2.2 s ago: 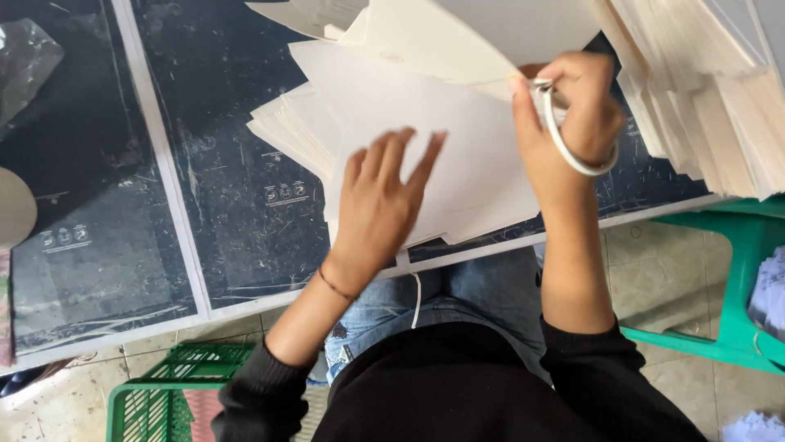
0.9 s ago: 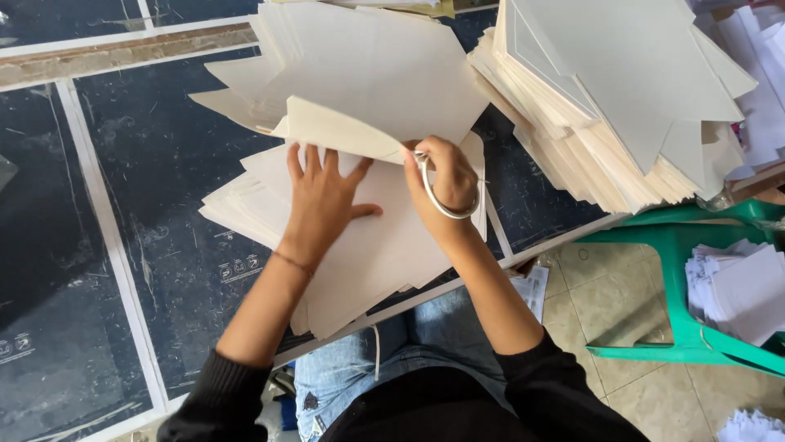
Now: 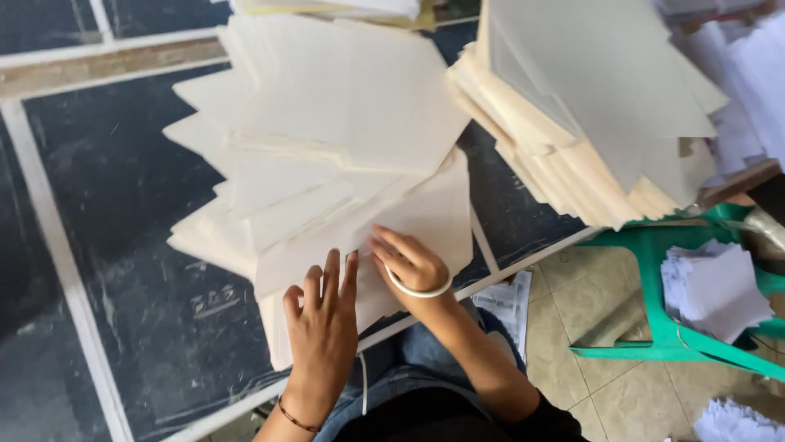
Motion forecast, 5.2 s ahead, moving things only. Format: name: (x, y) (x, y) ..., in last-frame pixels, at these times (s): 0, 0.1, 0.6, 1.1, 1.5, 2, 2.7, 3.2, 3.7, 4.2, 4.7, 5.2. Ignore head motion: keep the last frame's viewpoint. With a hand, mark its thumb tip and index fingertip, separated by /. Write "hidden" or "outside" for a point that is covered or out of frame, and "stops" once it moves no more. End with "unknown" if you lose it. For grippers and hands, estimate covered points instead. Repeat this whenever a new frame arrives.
thin white tape roll: (418, 277) (421, 276) (431, 316) (432, 308) (430, 304) (425, 305) (436, 281) (428, 274) (426, 277) (427, 277) (431, 278) (382, 332)
small dark cutter blade: hidden hidden hidden hidden hidden hidden hidden hidden hidden hidden (273, 294) (248, 314)
left hand: (335, 296)/(353, 254) (341, 291)/(355, 251) (347, 286)/(356, 246) (344, 289)/(357, 249) (346, 287)/(359, 249) (348, 286)/(360, 250) (337, 290)/(361, 250) (339, 288)/(363, 249) (341, 291)/(363, 250) (345, 291)/(367, 253) (276, 328)/(266, 286) (264, 347)/(238, 306)
right hand: (374, 250)/(370, 239) (374, 251)/(377, 245) (380, 284)/(386, 283) (381, 282)/(387, 280) (381, 281)/(388, 281) (376, 282)/(383, 282) (388, 257)/(392, 257) (381, 245)/(386, 243) (380, 244)/(386, 243) (382, 245)/(385, 244) (384, 249)/(387, 246) (320, 320)/(322, 320)

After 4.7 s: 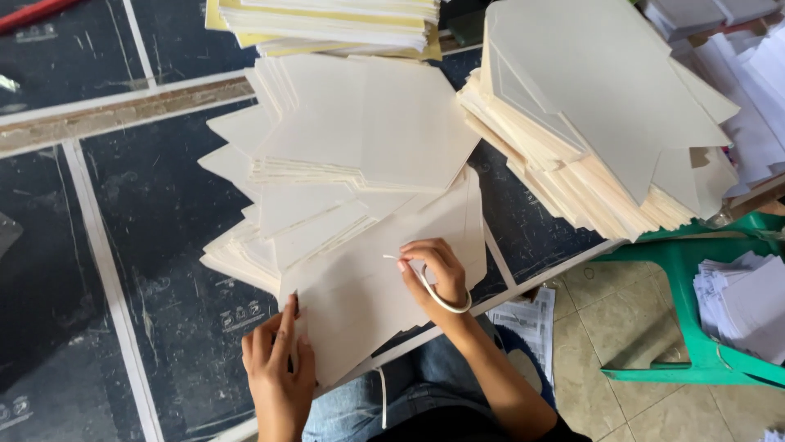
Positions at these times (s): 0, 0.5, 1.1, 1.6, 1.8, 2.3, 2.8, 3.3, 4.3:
thin white tape roll: (445, 289) (399, 341) (387, 344) (459, 288) (455, 292) (460, 314) (422, 355) (412, 366) (447, 307)
small dark cutter blade: (296, 307) (273, 326) (289, 304) (287, 308) (309, 325) (401, 291) (283, 316) (316, 335) (374, 302)
left hand: (299, 341)/(290, 300) (288, 358)/(264, 318) (315, 339)/(279, 301) (318, 337)/(281, 303) (317, 343)/(308, 316) (379, 328)/(396, 289) (295, 355)/(284, 309) (330, 366)/(309, 332) (352, 325)/(371, 292)
right hand: (400, 262)/(403, 259) (340, 331)/(341, 331) (333, 329)/(335, 330) (403, 284)/(420, 280) (400, 284)/(418, 281) (413, 293)/(419, 296) (368, 351)/(369, 346) (359, 351)/(361, 343) (400, 288)/(400, 281)

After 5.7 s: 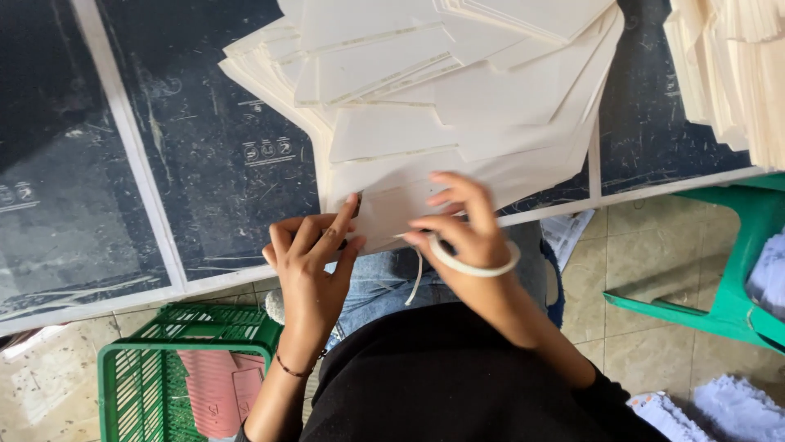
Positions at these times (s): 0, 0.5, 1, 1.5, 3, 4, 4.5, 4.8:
thin white tape roll: (473, 254) (528, 225) (539, 206) (526, 245) (565, 234) (667, 106) (648, 81) (507, 193)
small dark cutter blade: (357, 205) (445, 182) (447, 168) (426, 171) (456, 143) (423, 36) (421, 78) (435, 192)
bunch of cream die-cut paper sheets: hidden hidden (466, 120) (466, 120) (463, 124) outside outside (445, 109)
left hand: (358, 235)/(352, 197) (436, 228)/(440, 178) (428, 189)/(450, 158) (390, 204)/(420, 170) (426, 173)/(466, 137) (409, 91)/(433, 31) (439, 131)/(432, 66) (409, 224)/(433, 190)
right hand: (415, 228)/(423, 222) (476, 198)/(487, 200) (484, 169)/(488, 168) (461, 212)/(466, 210) (504, 179)/(514, 186) (582, 17)/(653, 28) outside (447, 148)/(456, 150)

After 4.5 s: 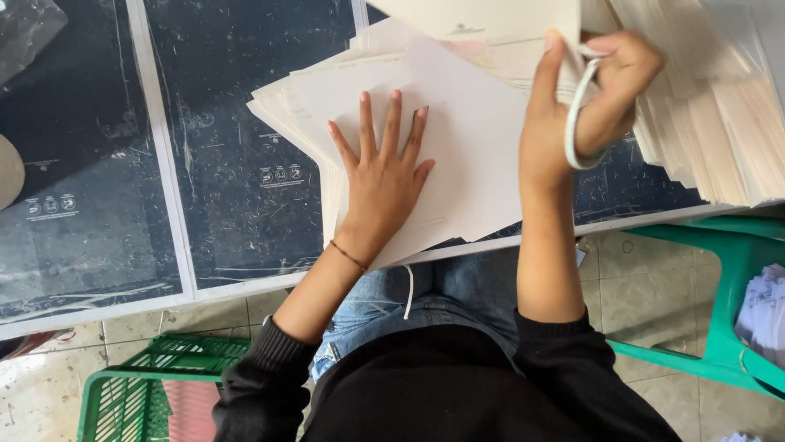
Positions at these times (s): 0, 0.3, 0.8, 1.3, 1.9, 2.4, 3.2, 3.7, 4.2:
thin white tape roll: (585, 117) (487, 210) (485, 246) (425, 260) (491, 235) (504, 236) (474, 243) (475, 240) (457, 267)
small dark cutter blade: (416, 119) (426, 206) (428, 188) (345, 197) (343, 201) (446, 189) (388, 181) (399, 148) (437, 156)
bunch of cream die-cut paper sheets: (491, 15) (435, 141) (437, 129) stops
cream die-cut paper sheet: (448, 147) (448, 147) (448, 147) (448, 147) (448, 147) (448, 147) (435, 175) (430, 163) (432, 174)
left hand: (432, 163)/(425, 109) (404, 235)/(424, 204) (407, 218)/(430, 185) (339, 236)/(340, 191) (347, 241)/(337, 195) (443, 233)/(448, 182) (376, 207)/(383, 176) (399, 192)/(398, 146) (403, 195)/(433, 149)
right hand: (557, 38)/(589, 54) (437, 172)/(443, 174) (440, 207)/(438, 205) (369, 241)/(364, 238) (435, 217)/(447, 215) (456, 208)/(469, 211) (430, 207)/(431, 209) (429, 207)/(430, 211) (413, 229)/(410, 228)

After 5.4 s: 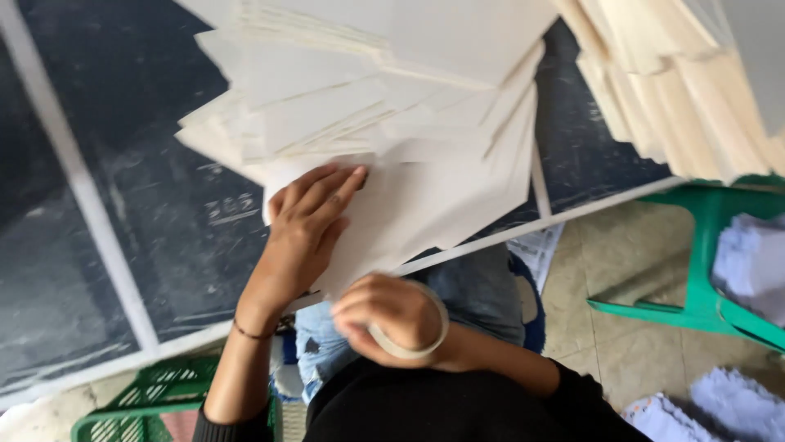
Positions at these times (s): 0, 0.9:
thin white tape roll: (407, 322) (438, 245)
small dark cutter blade: (363, 178) (321, 181)
left hand: (340, 220)/(360, 173) (320, 233)/(316, 178)
right hand: (339, 325)/(344, 319) (374, 240)/(384, 240)

